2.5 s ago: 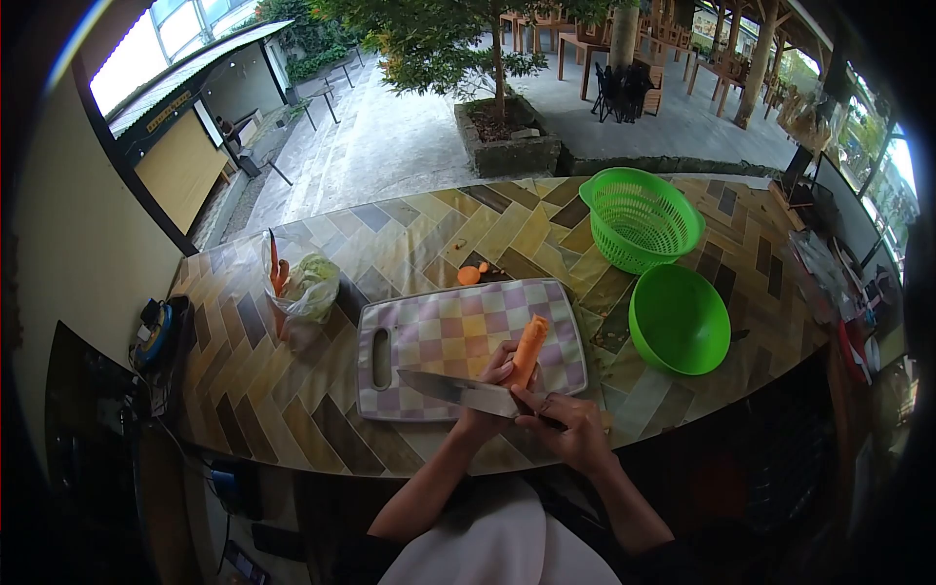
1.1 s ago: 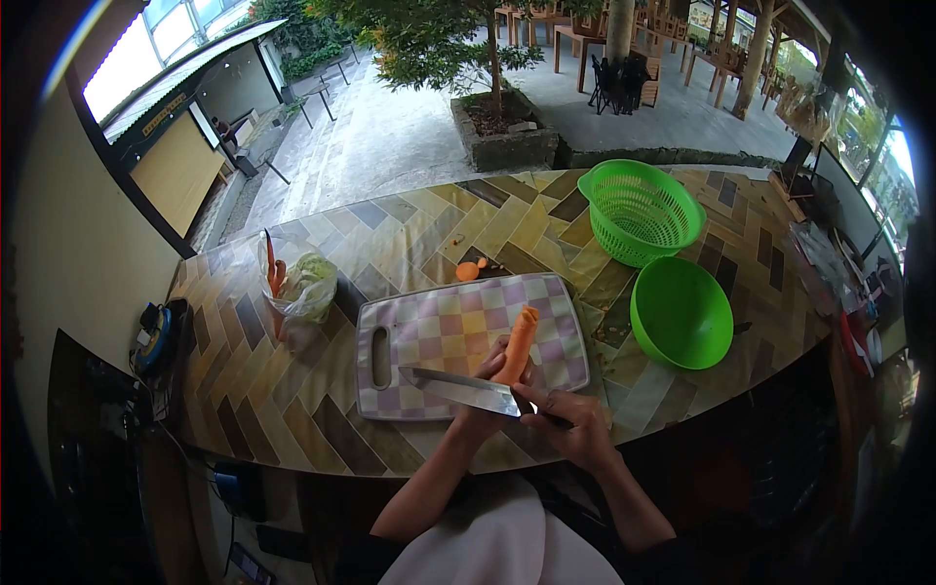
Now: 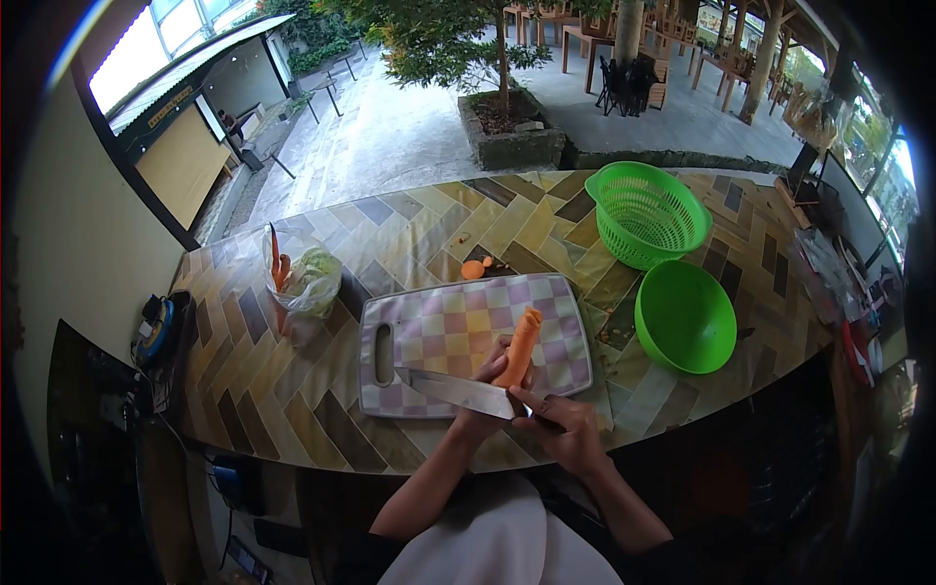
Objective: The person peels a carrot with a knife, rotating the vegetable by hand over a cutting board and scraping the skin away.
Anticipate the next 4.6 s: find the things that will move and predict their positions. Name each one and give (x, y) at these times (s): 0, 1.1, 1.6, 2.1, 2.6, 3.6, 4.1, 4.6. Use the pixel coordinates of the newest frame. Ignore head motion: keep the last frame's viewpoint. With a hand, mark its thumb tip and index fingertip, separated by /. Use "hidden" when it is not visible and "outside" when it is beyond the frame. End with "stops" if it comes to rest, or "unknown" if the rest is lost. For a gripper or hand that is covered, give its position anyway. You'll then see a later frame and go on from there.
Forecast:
kitchen knife: (483, 398) (493, 396) (492, 392) (492, 375) (494, 373) (499, 374) stops
left hand: (501, 356)/(522, 344) (504, 357)/(525, 342) (509, 358)/(524, 345) (508, 358)/(523, 345) (509, 359)/(526, 348) (518, 371)/(528, 349) (511, 370)/(527, 350) (521, 384)/(533, 362)
right hand: (514, 426)/(515, 385) (530, 422)/(530, 371) (527, 419)/(524, 374) (523, 409)/(525, 369) (525, 405)/(529, 365) (530, 406)/(534, 356) (530, 402)/(533, 357) (531, 398)/(539, 350)

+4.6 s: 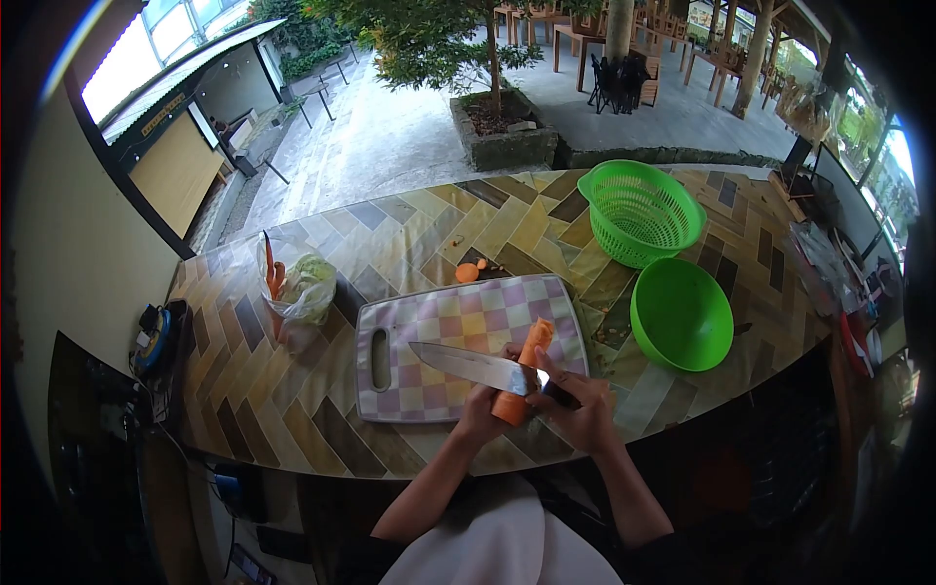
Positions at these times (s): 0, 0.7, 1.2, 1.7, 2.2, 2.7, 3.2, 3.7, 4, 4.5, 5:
large orange carrot: (526, 369) (527, 371) (527, 372) (523, 371) (524, 373) (527, 376) (527, 377) (516, 367) (506, 360) (511, 361) (538, 344)
kitchen knife: (499, 373) (496, 369) (497, 364) (497, 351) (502, 346) (509, 348) (514, 344) (572, 309) (597, 317) (601, 326) (578, 318)
left hand: (518, 386)/(529, 364) (508, 390)/(529, 367) (516, 397)/(525, 372) (497, 372)/(521, 363) (507, 369)/(528, 351) (510, 372)/(529, 346) (514, 373)/(531, 344) (501, 359)/(522, 347) (492, 351)/(521, 347) (487, 347)/(528, 340) (524, 333)/(547, 325)
right hand: (528, 401)/(535, 352) (525, 399)/(532, 354) (527, 395)/(535, 352) (528, 388)/(533, 342) (533, 383)/(538, 338) (539, 382)/(544, 337) (536, 380)/(549, 334) (578, 338)/(573, 322) (608, 342)/(597, 337) (604, 342)/(618, 328) (569, 366)/(566, 364)

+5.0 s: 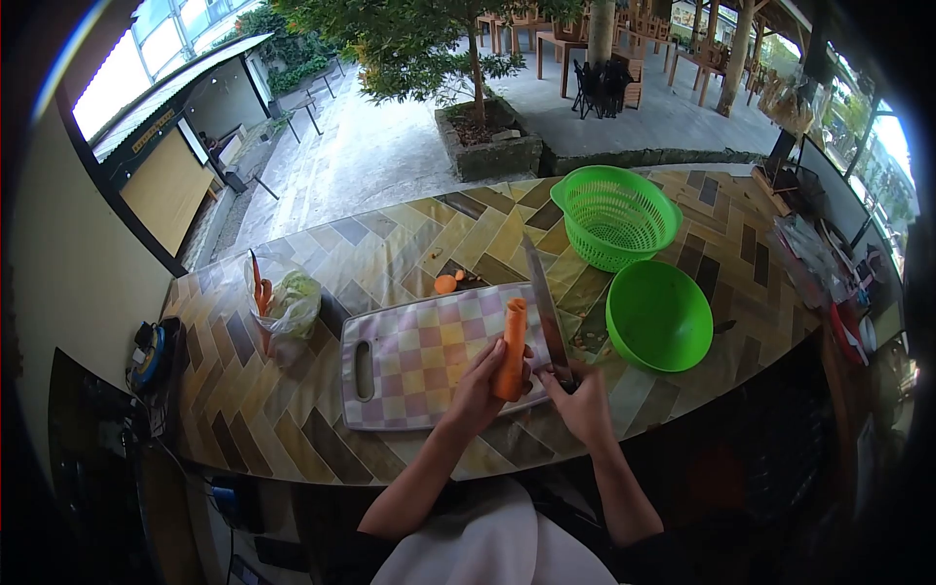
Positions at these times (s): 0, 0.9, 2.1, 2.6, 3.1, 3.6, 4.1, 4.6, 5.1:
large orange carrot: (512, 351) (453, 343) (490, 364) (483, 360) (484, 366) stops
kitchen knife: (550, 325) (580, 325) (588, 336) (554, 331) (454, 418) (450, 416) stops
left hand: (496, 341)/(520, 332) (442, 340)/(454, 331) (469, 362)/(492, 345) (460, 350)/(488, 339) (463, 358)/(495, 344) (465, 363)/(494, 350) (463, 359)/(490, 350) (466, 367)/(494, 354) (462, 360)/(487, 349)
right hand: (543, 372)/(540, 370) (553, 372)/(539, 353) (578, 366)/(592, 377) (562, 372)/(574, 355) (486, 442)/(482, 407) (481, 438)/(478, 396) (478, 441)/(477, 396) (480, 437)/(471, 404) (479, 443)/(477, 393)

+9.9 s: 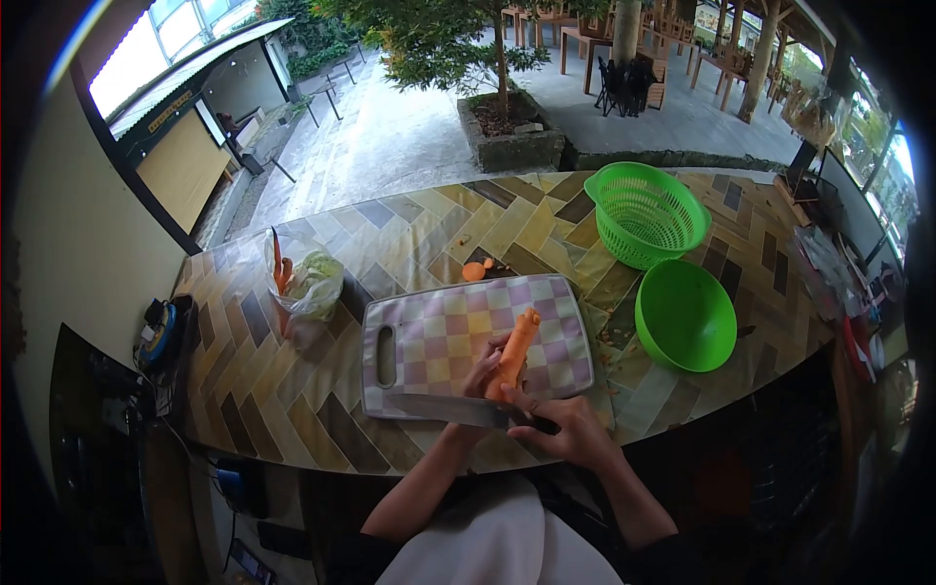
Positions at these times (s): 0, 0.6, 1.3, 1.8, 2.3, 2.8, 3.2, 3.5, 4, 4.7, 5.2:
kitchen knife: (478, 411) (478, 403) (480, 410) (492, 389) (482, 405) (476, 398) (481, 411) (478, 411) (485, 408) (478, 414) (501, 371)
left hand: (495, 360)/(511, 340) (498, 357)/(517, 337) (497, 359)/(518, 340) (496, 356)/(516, 339) (495, 357)/(518, 341) (498, 359)/(516, 344) (495, 363)/(522, 346) (500, 362)/(521, 344) (505, 367)/(525, 349) (502, 372)/(517, 351) (498, 363)/(525, 353)
right hand: (510, 437)/(506, 385) (510, 430)/(504, 389) (510, 438)/(505, 391) (515, 424)/(517, 378) (512, 438)/(510, 383) (507, 428)/(508, 383) (516, 436)/(520, 374) (513, 439)/(511, 383) (517, 436)/(513, 387) (513, 438)/(505, 390) (527, 413)/(529, 378)

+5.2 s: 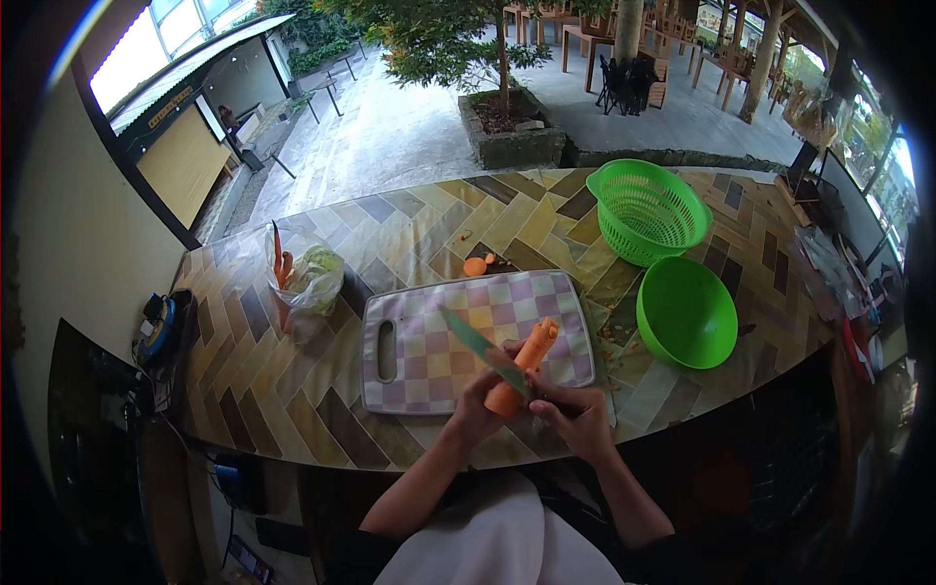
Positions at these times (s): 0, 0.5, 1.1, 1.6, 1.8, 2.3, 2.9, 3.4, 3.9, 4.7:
kitchen knife: (503, 366) (490, 401) (492, 389) (496, 398) (490, 404) (498, 371) (496, 398) (492, 403) (492, 385) (485, 389)
right hand: (528, 409)/(531, 373) (524, 431)/(523, 378) (524, 423)/(520, 380) (529, 430)/(525, 380) (526, 433)/(520, 383) (526, 415)/(526, 370) (528, 431)/(525, 372) (526, 431)/(521, 375) (521, 418)/(517, 374) (517, 421)/(513, 372)

